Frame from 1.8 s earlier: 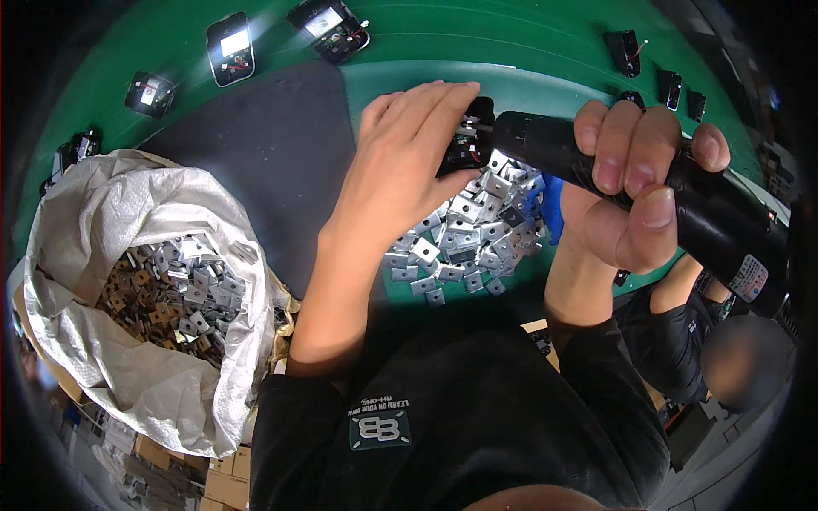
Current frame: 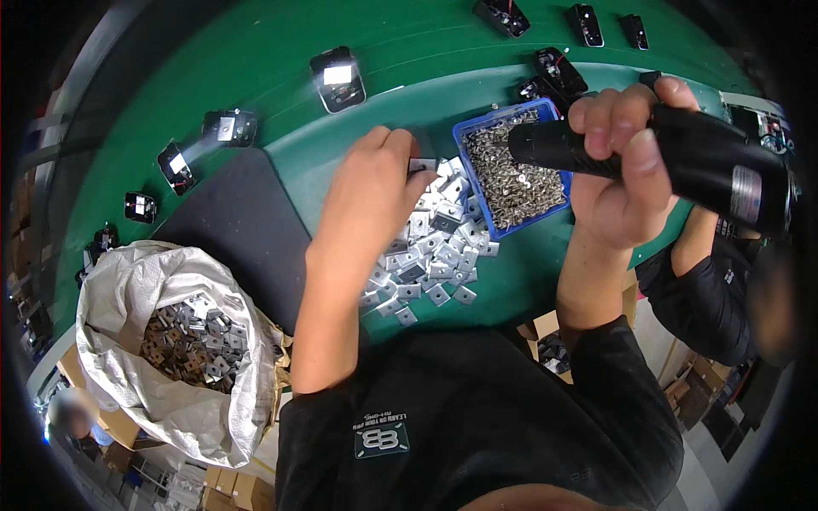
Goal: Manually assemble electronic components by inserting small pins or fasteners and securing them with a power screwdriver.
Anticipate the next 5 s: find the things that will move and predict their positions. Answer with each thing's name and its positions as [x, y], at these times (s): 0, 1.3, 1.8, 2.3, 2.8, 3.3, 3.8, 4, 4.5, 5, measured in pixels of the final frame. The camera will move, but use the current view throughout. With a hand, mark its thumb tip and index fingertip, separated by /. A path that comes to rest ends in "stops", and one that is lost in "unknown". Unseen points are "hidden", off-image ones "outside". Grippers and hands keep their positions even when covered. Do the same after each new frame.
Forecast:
black power screwdriver: [645, 153] [698, 172] [695, 168] [689, 166] [688, 176] [684, 173] [680, 192] [674, 190] [666, 221] [662, 243]
black plastic housing: [502, 15] [502, 15] [502, 15] [502, 15] [484, 19] [479, 19] [444, 30] [376, 114] [367, 124] [367, 124]
square metal plate with hole: [422, 165] outside [473, 5] [477, 5] [479, 12] [473, 14] [440, 23] [420, 46] [362, 123] [362, 123]
left hand: [424, 174]/[411, 151] [471, 3]/[458, 2] [472, 9]/[455, 6] [475, 11]/[461, 11] [474, 11]/[466, 4] [469, 17]/[457, 15] [439, 21]/[425, 1] [378, 94]/[364, 70] [475, 200]/[469, 162] [477, 213]/[469, 191]
right hand: [627, 146]/[661, 67] [667, 230]/[688, 127] [660, 232]/[689, 124] [656, 235]/[687, 127] [648, 238]/[679, 132] [657, 233]/[682, 127] [689, 224]/[714, 118] [711, 218]/[733, 125] [727, 288]/[757, 200] [732, 350]/[772, 254]

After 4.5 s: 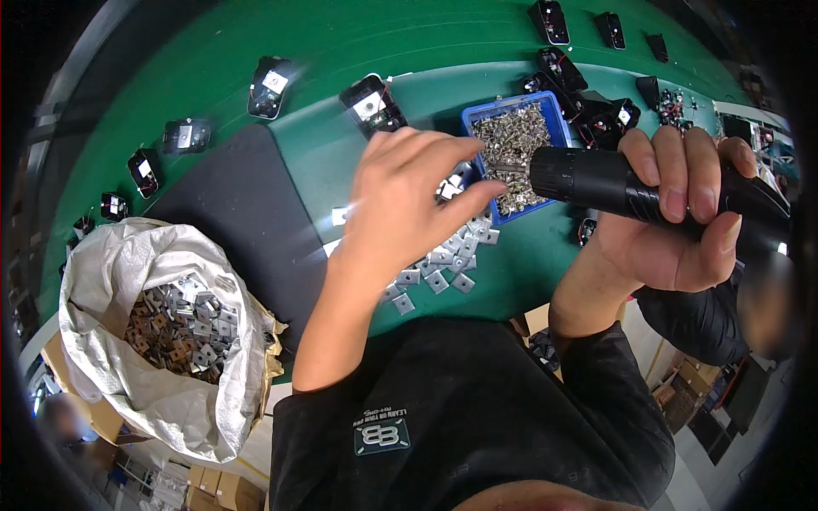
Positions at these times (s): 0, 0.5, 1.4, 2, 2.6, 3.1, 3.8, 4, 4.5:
black power screwdriver: [665, 192] [662, 210] [624, 180] [615, 171] [603, 182] [557, 118] [498, 55] [493, 56] [492, 84]
left hand: [477, 183]/[472, 145] [480, 194]/[473, 172] [451, 184]/[412, 111] [441, 178]/[443, 155] [434, 182]/[449, 159] [414, 171]/[403, 112] [397, 149]/[375, 83] stops
right hand: [725, 250]/[745, 169] [737, 306]/[763, 215] [717, 273]/[746, 176] [714, 256]/[734, 160] [676, 293]/[720, 193] [632, 218]/[671, 103] [473, 67]/outside [469, 63]/outside [405, 94]/[448, 49]

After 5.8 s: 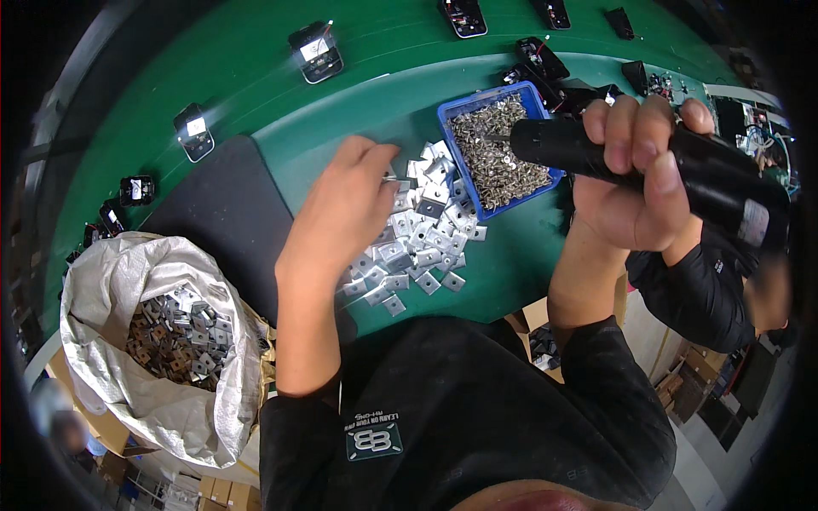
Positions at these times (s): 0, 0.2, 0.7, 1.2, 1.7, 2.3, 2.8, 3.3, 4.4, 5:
black power screwdriver: [652, 162] [660, 168] [664, 154] [658, 141] [657, 144] [659, 152] [646, 164] [649, 162] [662, 223] [643, 211]
black plastic housing: [464, 15] [464, 15] [464, 15] [464, 15] [443, 13] [396, 60] [367, 120] stops
square metal plate with hole: [397, 183] [392, 178] [390, 55] [446, 8] [436, 14] [395, 58] [361, 115] stops
left hand: [391, 180]/[393, 156] [381, 188]/[374, 165] [387, 66]/[378, 57] [442, 15]/[432, 6] [430, 20]/[419, 13] [391, 63]/[379, 37] [359, 116]/[351, 95] [364, 123]/[358, 94] [458, 211]/[446, 186] [452, 211]/[438, 187]
right hand: [653, 166]/[688, 88] [653, 168]/[688, 99] [646, 161]/[671, 96] [621, 163]/[659, 106] [627, 162]/[661, 106] [652, 174]/[679, 100] [651, 185]/[675, 97] [700, 200]/[732, 128] [740, 324]/[756, 253] [743, 312]/[761, 228]

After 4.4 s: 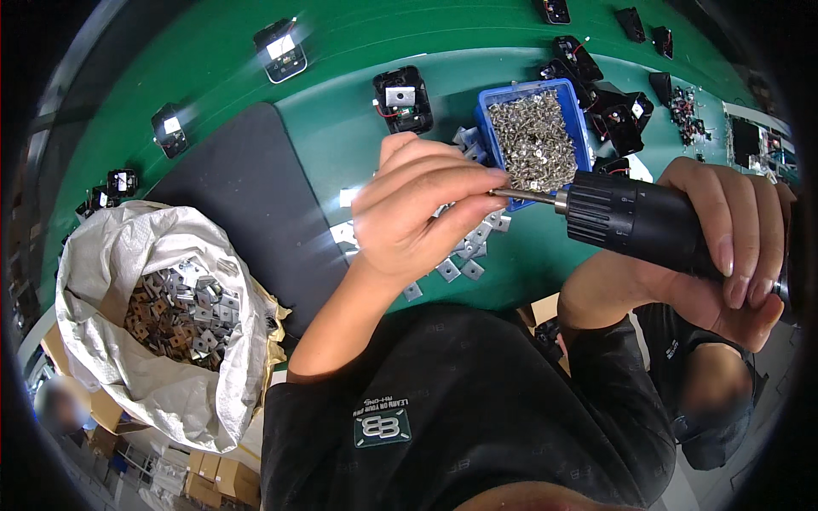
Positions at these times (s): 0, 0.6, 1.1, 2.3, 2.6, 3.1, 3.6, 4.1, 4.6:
black power screwdriver: [690, 233] [676, 219] [600, 94] [562, 39] [709, 178] [734, 271] [717, 232] [651, 138] [652, 141]
black plastic housing: [403, 101] [403, 101] [403, 101] [407, 93] [346, 36] [335, 40] stops
black plastic housing: hidden hidden hidden [611, 232] [611, 232] [620, 239] [585, 253] [351, 138] [389, 150]
square metal plate with hole: [400, 96] [400, 96] [400, 96] [403, 87] [344, 31] [332, 36] stops
left hand: [496, 198]/[487, 172] [489, 198]/[478, 172] [408, 151]/[369, 55] [410, 125]/[392, 58] [377, 56]/outside [591, 238]/[593, 239] [548, 260]/[550, 258] [387, 159]/[357, 132] [403, 171]/[403, 147]
right hand: [751, 333]/[769, 271] [755, 322]/[775, 250] [652, 121]/[673, 46] [483, 19]/outside [767, 177]/[760, 107] [767, 322]/[768, 299] [768, 279]/[766, 267] [643, 134]/[654, 73] [669, 143]/[681, 81]

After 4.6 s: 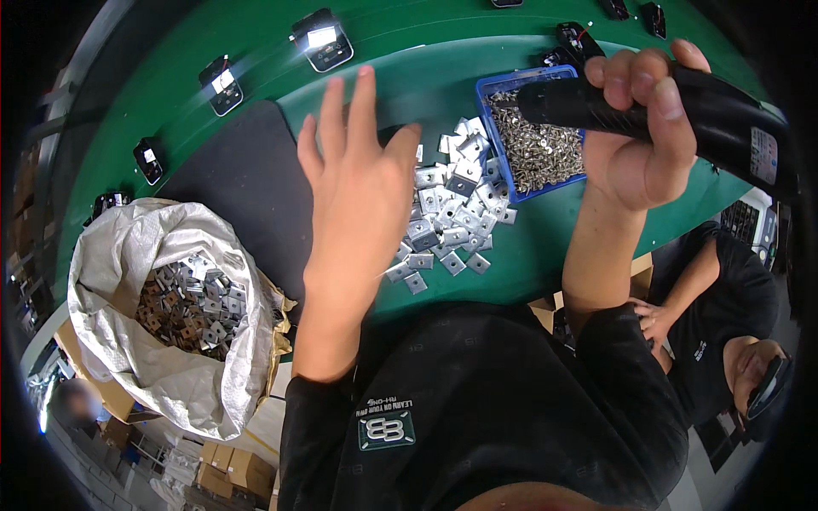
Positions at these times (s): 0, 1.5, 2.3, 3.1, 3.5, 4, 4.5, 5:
black power screwdriver: [658, 112] [669, 112] [677, 168] [656, 199] [561, 92] [486, 60] [422, 88] [562, 100]
black plastic housing: [387, 137] [375, 130] [372, 118] [372, 118] [372, 118] [380, 120] [376, 120] [368, 113]
left hand: [402, 158]/[401, 134] [371, 120]/[359, 99] [489, 163]/[496, 135] [464, 179]/[456, 161] [395, 166]/[341, 82] [407, 157]/[374, 85] [410, 153]/[373, 82] [395, 134]/[362, 69]
right hand: [677, 113]/[683, 44] [722, 131]/[715, 52] unknown

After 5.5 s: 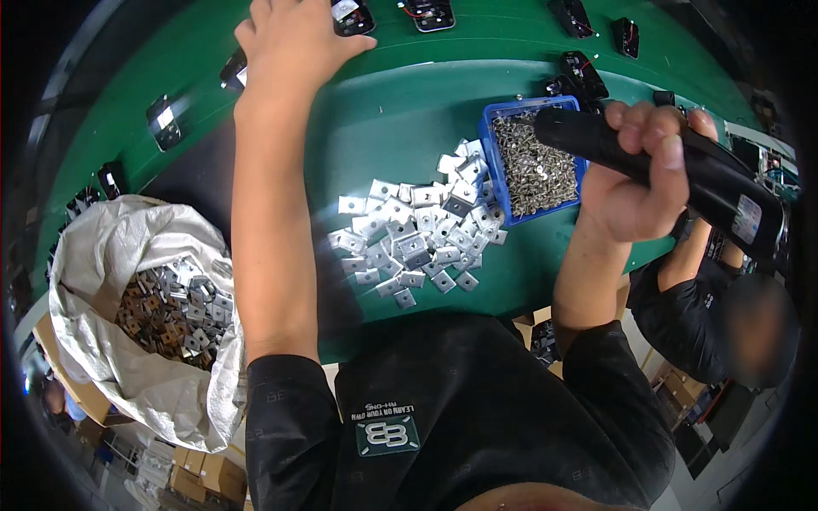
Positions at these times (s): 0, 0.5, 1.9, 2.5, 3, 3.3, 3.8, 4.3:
black power screwdriver: [665, 164] [661, 149] [672, 183] [682, 185] [694, 215] [695, 222] [681, 257] [665, 254]
black plastic housing: [349, 15] hidden [332, 15] stops
black plastic housing: [429, 13] [442, 25] [426, 85] [430, 81] stops
left hand: [384, 41]/outside [431, 45]/outside [417, 87]/[407, 78] [435, 76]/[435, 43] [524, 164]/[533, 146] [514, 172]/[525, 149] [482, 201]/[488, 178] [475, 205]/[482, 173]
right hand: [670, 151]/[698, 106] [662, 137]/[687, 85] [698, 202]/[724, 135] [723, 233]/[749, 177] [738, 293]/[766, 231] [744, 315]/[775, 250] [734, 365]/[782, 284] [714, 367]/[769, 282]

